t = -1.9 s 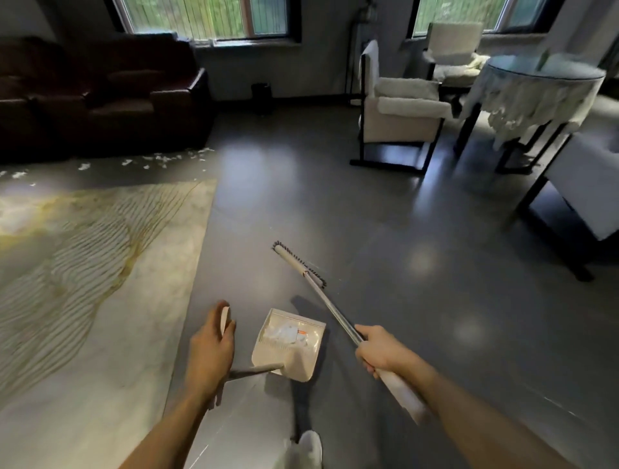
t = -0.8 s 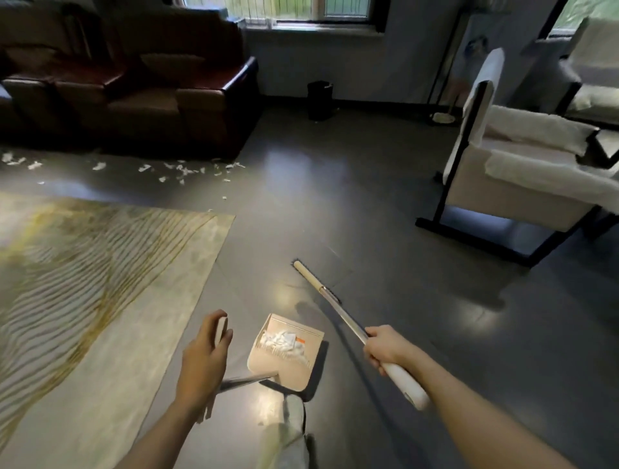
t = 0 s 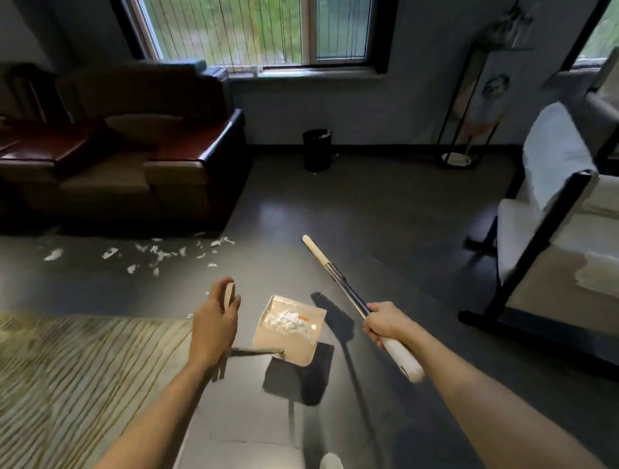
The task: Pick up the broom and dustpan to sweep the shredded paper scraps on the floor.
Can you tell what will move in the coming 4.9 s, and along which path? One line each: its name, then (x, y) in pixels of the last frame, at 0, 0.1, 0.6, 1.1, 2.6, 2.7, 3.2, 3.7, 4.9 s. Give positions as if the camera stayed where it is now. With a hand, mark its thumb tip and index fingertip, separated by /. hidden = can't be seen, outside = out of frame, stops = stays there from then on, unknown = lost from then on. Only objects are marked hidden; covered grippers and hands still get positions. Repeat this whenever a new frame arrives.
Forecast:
long-handled beige broom: (352, 296) (343, 256) (316, 159) (320, 113) (328, 70) (326, 71) (324, 71) (324, 73) (299, 124)
long-handled beige dustpan: (287, 334) (287, 288) (279, 171) (285, 114) (306, 69) (306, 68) (306, 64) (303, 61) (281, 141)
heap of shredded white paper: (288, 322) (291, 299) (286, 231) (286, 179) (317, 128) stops
left hand: (238, 296)/(233, 281) (240, 257)/(236, 246) (255, 149)/(253, 141) (266, 99)/(265, 94) (308, 97)/(301, 98) (306, 97)/(300, 98) (302, 100)/(296, 100) (303, 92)/(296, 93) (257, 116)/(249, 109)
right hand: (370, 334)/(361, 315) (361, 287)/(353, 275) (326, 172)/(325, 170) (325, 123)/(327, 122) (327, 78)/(333, 76) (326, 78)/(332, 77) (323, 79)/(329, 77) (323, 81)/(329, 79) (308, 130)/(303, 130)

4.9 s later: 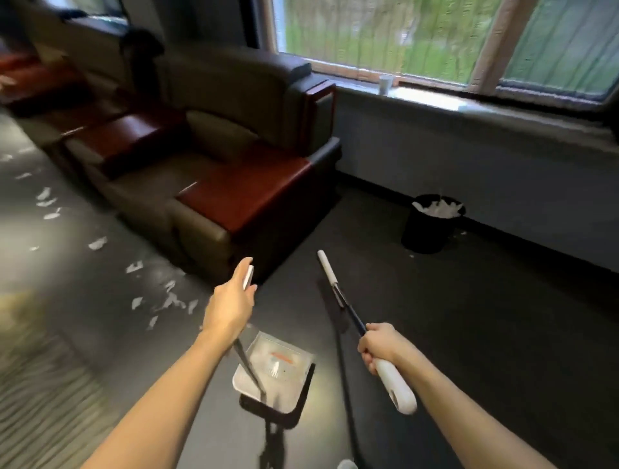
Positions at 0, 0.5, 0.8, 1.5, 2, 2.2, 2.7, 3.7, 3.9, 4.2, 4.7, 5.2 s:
long-handled beige broom: (352, 313) outside hidden hidden hidden hidden hidden hidden hidden hidden hidden hidden
long-handled beige dustpan: (272, 372) outside hidden hidden hidden hidden hidden hidden hidden hidden hidden hidden
left hand: (252, 283)/(246, 255) outside unknown
right hand: (364, 349)/(355, 332) outside unknown

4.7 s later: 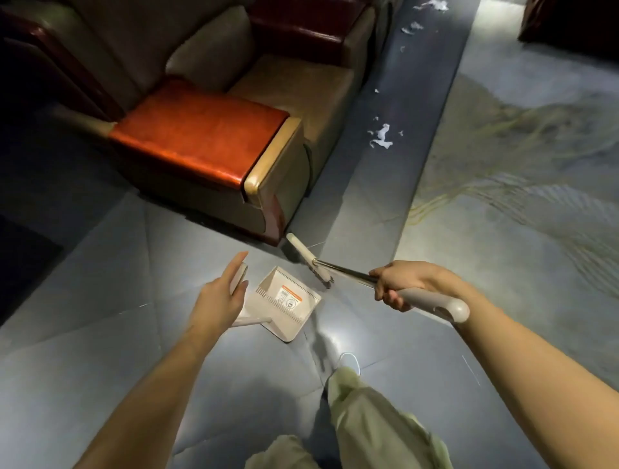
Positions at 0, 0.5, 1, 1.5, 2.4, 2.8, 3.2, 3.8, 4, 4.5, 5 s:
long-handled beige broom: (352, 275) (293, 339) (226, 401) (258, 394) (443, 138) (453, 72) (464, 42) (441, 57) (439, 59) (446, 44) (422, 34)
long-handled beige dustpan: (281, 306) (209, 401) (154, 444) (198, 404) (407, 147) (418, 76) (426, 47) (418, 31) (417, 27) (414, 25) (400, 26)
long torn white paper scraps: (382, 137) (382, 137) (382, 137) (382, 137) (382, 137) (382, 137) (382, 137) (382, 137) (382, 137) (366, 138) (351, 145)
left hand: (247, 279)/(239, 247) (159, 372)/(156, 332) (106, 377)/(107, 342) (172, 345)/(177, 310) (385, 103)/(384, 80) (404, 47)/(403, 28) (406, 25)/(405, 11) (395, 18)/(393, 4) (396, 13)/(393, 1) (403, 6)/outside (384, 13)/outside
right hand: (383, 295)/(365, 288) (310, 376)/(307, 368) (243, 446)/(245, 439) (280, 427)/(276, 430) (450, 165)/(445, 160) (459, 96)/(461, 86) (467, 60)/(469, 55) (457, 70)/(456, 68) (452, 70)/(449, 71) (467, 46)/(461, 53) (432, 47)/(432, 43)

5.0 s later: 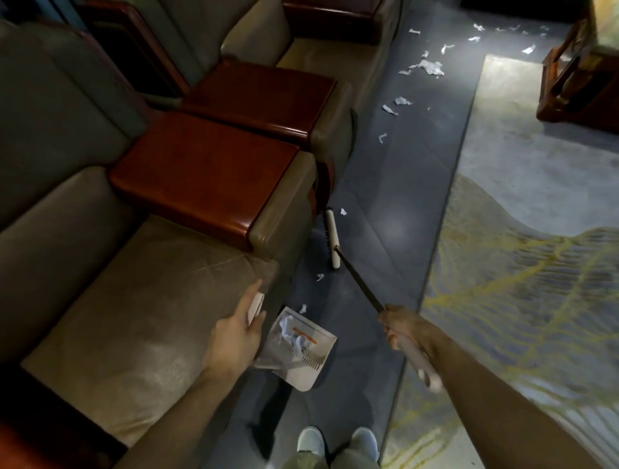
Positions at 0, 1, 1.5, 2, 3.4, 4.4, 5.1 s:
long-handled beige broom: (365, 288) (431, 231) (409, 173) (429, 170) (457, 43) (466, 40) outside
long-handled beige dustpan: (295, 350) (347, 244) (369, 170) (373, 153) (423, 29) (426, 25) outside
long torn white paper scraps: (291, 337) (330, 270) (332, 247) (341, 231) (372, 147) hidden (390, 116)
left hand: (262, 311)/(256, 275) (320, 205)/(314, 177) (346, 141)/(339, 122) (359, 123)/(357, 110) (410, 17)/(409, 9) (413, 11)/(411, 4) outside
right hand: (386, 321)/(382, 323) (453, 261)/(449, 266) (423, 191)/(422, 194) (457, 179)/(457, 189) (473, 48)/(467, 55) (503, 30)/(478, 44) outside/(487, 3)

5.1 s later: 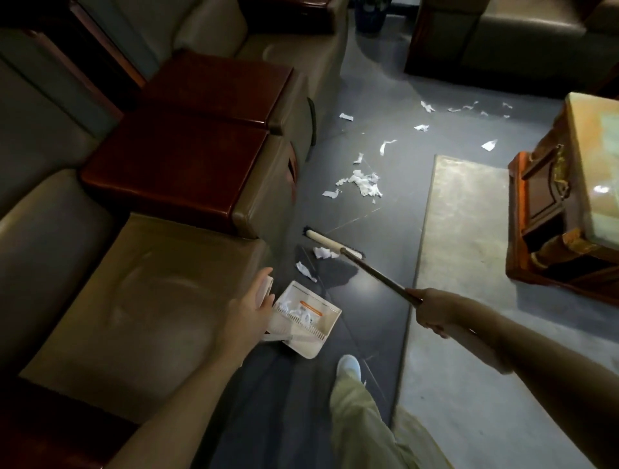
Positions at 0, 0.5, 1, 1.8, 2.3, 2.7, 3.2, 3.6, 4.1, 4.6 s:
long-handled beige broom: (387, 280) (369, 231) (375, 266) (378, 251) (412, 200) (424, 147) (411, 100) (393, 112) (401, 107) (406, 134)
long-handled beige dustpan: (302, 321) (309, 256) (299, 258) (328, 229) (346, 197) (345, 147) (355, 107) (355, 96) (346, 102) (345, 111)
long torn white paper scraps: (297, 312) (303, 249) hidden hidden hidden hidden hidden hidden hidden hidden
clump of white paper scraps: (364, 183) (364, 183) (364, 183) (364, 183) (364, 183) (364, 183) (364, 183) (352, 194) (329, 201) (332, 213)
left hand: (273, 293)/(271, 265) (269, 239)/(264, 218) (276, 226)/(275, 206) (318, 197)/(323, 177) (326, 162)/(327, 142) (330, 122)/(330, 105) (328, 92)/(329, 74) (328, 75)/(328, 62) (333, 82)/(334, 70) (339, 91)/(346, 80)
right hand: (426, 314)/(402, 287) (394, 250)/(385, 244) (425, 282)/(398, 269) (407, 268)/(389, 262) (442, 220)/(428, 203) (449, 167)/(440, 157) (429, 111)/(420, 115) (416, 118)/(405, 124) (427, 108)/(414, 110) (422, 143)/(415, 149)

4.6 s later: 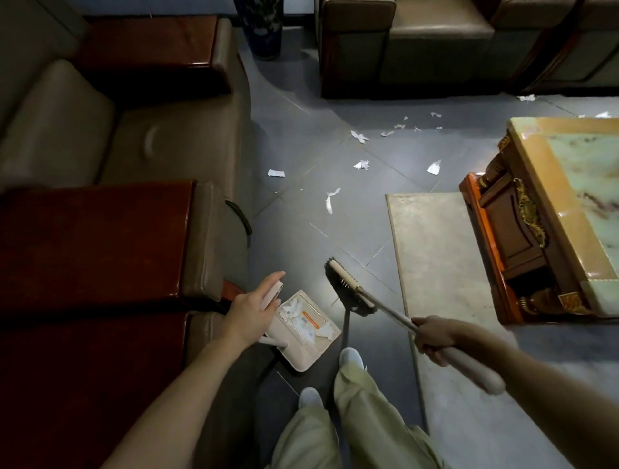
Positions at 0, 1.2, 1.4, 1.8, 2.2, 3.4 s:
long-handled beige broom: (392, 313) (381, 118) (366, 117) (340, 106) (324, 85) (368, 80)
long-handled beige dustpan: (301, 332) (324, 148) (321, 133) (318, 124) (299, 119) (312, 92)
clump of white paper scraps: (301, 322) (303, 227) (304, 225) hidden hidden hidden
left hand: (281, 296)/(284, 268) (294, 125)/(289, 107) (293, 110)/(286, 95) (300, 108)/(292, 96) (274, 115)/(266, 105) (293, 78)/(291, 66)
right hand: (425, 344)/(410, 333) (405, 127)/(394, 133) (384, 126)/(376, 134) (354, 115)/(354, 103) (342, 93)/(338, 101) (399, 79)/(380, 82)

